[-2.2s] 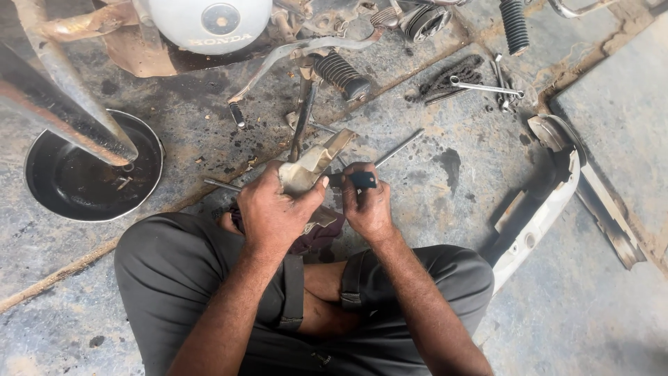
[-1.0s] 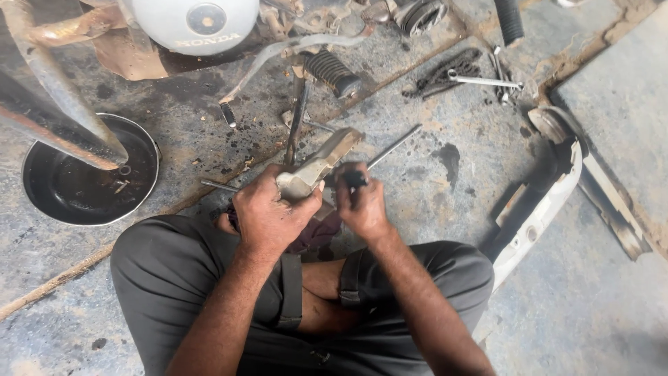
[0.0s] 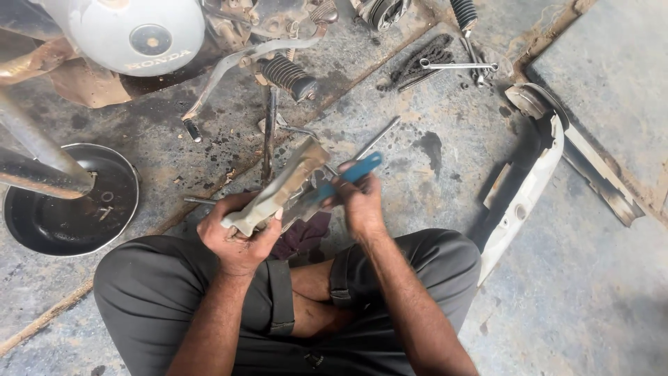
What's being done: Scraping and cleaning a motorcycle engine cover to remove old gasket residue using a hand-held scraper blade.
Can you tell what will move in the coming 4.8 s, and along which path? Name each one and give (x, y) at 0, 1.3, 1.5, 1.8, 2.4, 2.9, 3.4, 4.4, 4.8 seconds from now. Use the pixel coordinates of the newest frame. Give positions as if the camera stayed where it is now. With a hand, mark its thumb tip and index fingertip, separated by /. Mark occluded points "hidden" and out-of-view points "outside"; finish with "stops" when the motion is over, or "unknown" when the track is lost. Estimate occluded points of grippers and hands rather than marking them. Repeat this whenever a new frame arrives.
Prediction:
blue scraper blade: (339, 182) (339, 179) (356, 175) (348, 175) (340, 180) (340, 186) (343, 179) (348, 177) (350, 180)
left hand: (277, 212)/(255, 196) (253, 200)/(236, 191) (247, 198)/(218, 189) (252, 189)/(236, 171) (262, 187)/(249, 170) (263, 190)/(254, 171) (261, 192)/(255, 175) (255, 189)/(242, 173) (262, 195)/(255, 177)
right hand: (341, 179)/(345, 168) (334, 178)/(340, 170) (344, 173)/(351, 165) (340, 174)/(344, 163) (335, 180)/(337, 181) (337, 182)/(341, 180) (335, 185)/(339, 184) (337, 187)/(339, 188) (341, 190)/(345, 190)

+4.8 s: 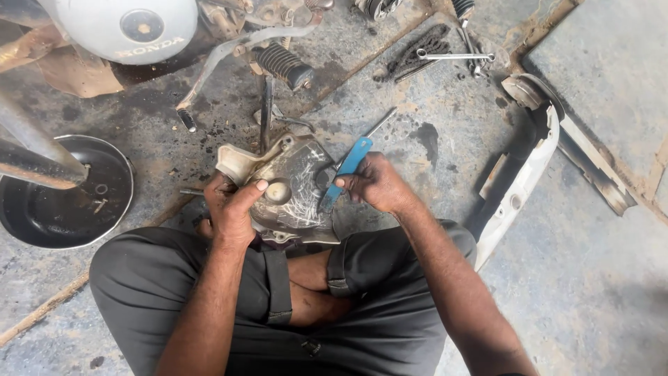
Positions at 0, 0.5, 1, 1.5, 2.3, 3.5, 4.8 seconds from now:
silver metal engine cover: (284, 188) (279, 180) (275, 179) (282, 176) (284, 181) (293, 189) (327, 171)
blue scraper blade: (348, 169) (354, 163) (356, 167) (348, 160) (340, 169) (330, 159) (422, 162)
left hand: (259, 185)/(251, 167) (249, 183)/(242, 164) (248, 182)/(237, 165) (252, 181)/(236, 165) (254, 181)/(251, 163) (259, 188)/(265, 169) (318, 205)/(308, 180)
right hand: (338, 179)/(342, 179) (340, 176)/(343, 180) (341, 176)/(343, 181) (330, 168)/(331, 172) (332, 166)/(333, 170) (326, 158)/(327, 163) (399, 151)/(396, 150)

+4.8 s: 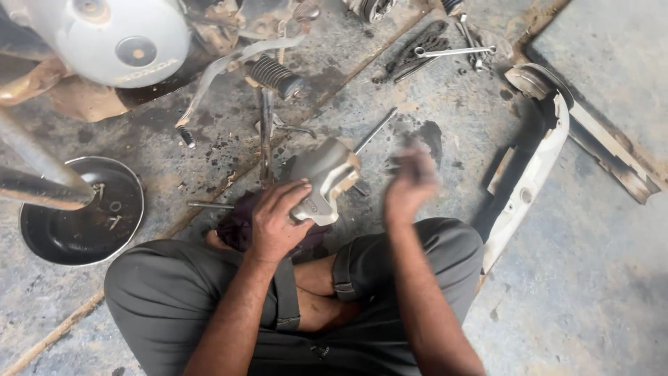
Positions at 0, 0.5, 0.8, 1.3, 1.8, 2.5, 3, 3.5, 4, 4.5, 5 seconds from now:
silver metal engine cover: (324, 178) (299, 181) (291, 180) (298, 179) (290, 181) (283, 192) (297, 191) (307, 198) (309, 200) (308, 197) (315, 201)
blue scraper blade: (417, 162) (350, 160) (353, 169) (342, 185) (363, 184) (316, 203) (353, 163) (357, 155) (345, 158) (353, 154) (359, 145)
left hand: (318, 211)/(305, 187) (282, 192)/(265, 174) (274, 191)/(254, 174) (307, 207)/(281, 186) (293, 200)/(270, 188) (277, 203)/(260, 185) (265, 199)/(257, 179) (284, 204)/(276, 186) stops
right hand: (393, 152)/(391, 151) (348, 168)/(349, 159) (351, 173)/(352, 162) (327, 177)/(327, 167) (370, 184)/(363, 180) (318, 210)/(315, 188) (357, 168)/(352, 166) (359, 154)/(354, 154) (347, 156)/(346, 159) (354, 153)/(352, 155) (356, 145)/(351, 148)

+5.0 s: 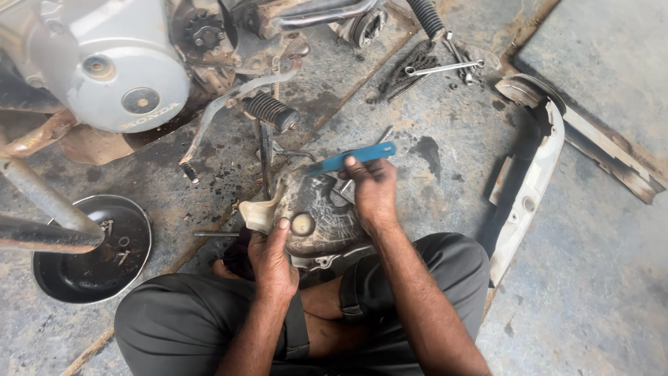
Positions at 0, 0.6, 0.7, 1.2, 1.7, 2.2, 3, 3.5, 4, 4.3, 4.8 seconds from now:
silver metal engine cover: (310, 217) (306, 215) (307, 220) (303, 221) (307, 221) (308, 221) (316, 220) (318, 228) (313, 219) (315, 221) (314, 213)
blue scraper blade: (349, 160) (338, 161) (314, 183) (327, 171) (334, 167) (351, 163) (342, 163) (333, 166) (349, 152) (338, 167) (339, 158)
left hand: (282, 222)/(276, 206) (276, 220)/(275, 207) (275, 221)/(274, 204) (273, 221)/(269, 202) (271, 220)/(272, 205) (266, 217)/(271, 202) (278, 220)/(289, 210) (278, 219)/(296, 210) (270, 214)/(290, 206) stops
right hand: (346, 160)/(342, 163) (330, 167)/(327, 173) (318, 179)/(318, 182) (332, 169)/(331, 170) (331, 175)/(329, 178) (349, 167)/(352, 164) (336, 166)/(338, 164) (330, 166)/(330, 165) (342, 162)/(343, 159) (333, 167)/(335, 164) (333, 162)/(339, 160)

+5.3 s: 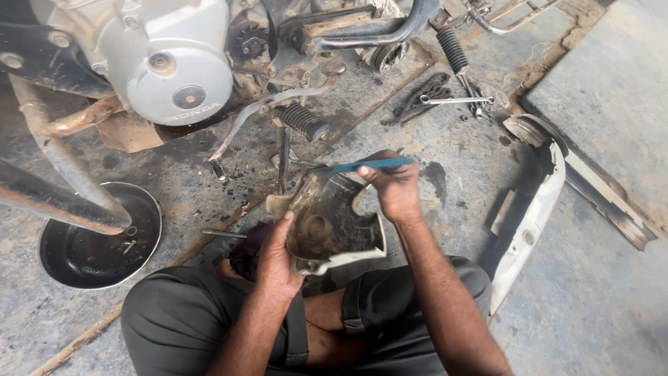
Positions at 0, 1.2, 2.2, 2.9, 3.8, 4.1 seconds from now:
blue scraper blade: (364, 165) (365, 164) (365, 161) (377, 162) (366, 174) (368, 170)
right hand: (357, 169)/(361, 168) (359, 166)/(362, 167) (353, 170)/(354, 173) (371, 169)/(375, 166) (361, 179)/(362, 173) (361, 176)/(363, 170)

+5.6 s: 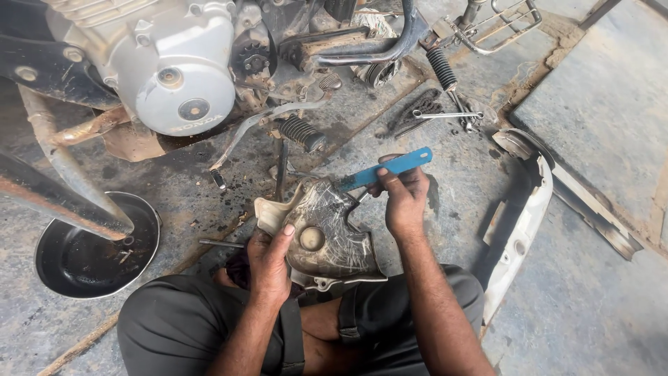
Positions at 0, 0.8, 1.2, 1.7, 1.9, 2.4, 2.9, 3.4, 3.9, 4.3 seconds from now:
silver metal engine cover: (320, 232) (327, 233) (327, 234) (313, 250) (314, 247) (322, 219) (326, 215) (312, 195) (328, 213) (342, 219)
blue scraper blade: (383, 169) (368, 180) (371, 187) (369, 206) (352, 225) (354, 237) (368, 243) (386, 215) (364, 221) (367, 215)
left hand: (287, 229)/(286, 212) (301, 234)/(292, 221) (303, 234)/(293, 220) (292, 225)/(291, 215) (286, 220)/(290, 213) (350, 300)/(296, 222) (307, 223)/(299, 203) (293, 207)/(287, 183) (305, 223)/(311, 201) (325, 226)/(327, 208)
right hand: (381, 169)/(382, 162) (361, 181)/(362, 173) (362, 190)/(362, 185) (363, 206)/(360, 200) (338, 228)/(335, 221) (342, 230)/(346, 225) (372, 231)/(367, 232) (382, 213)/(380, 210) (351, 226)/(357, 217) (339, 234)/(350, 218)

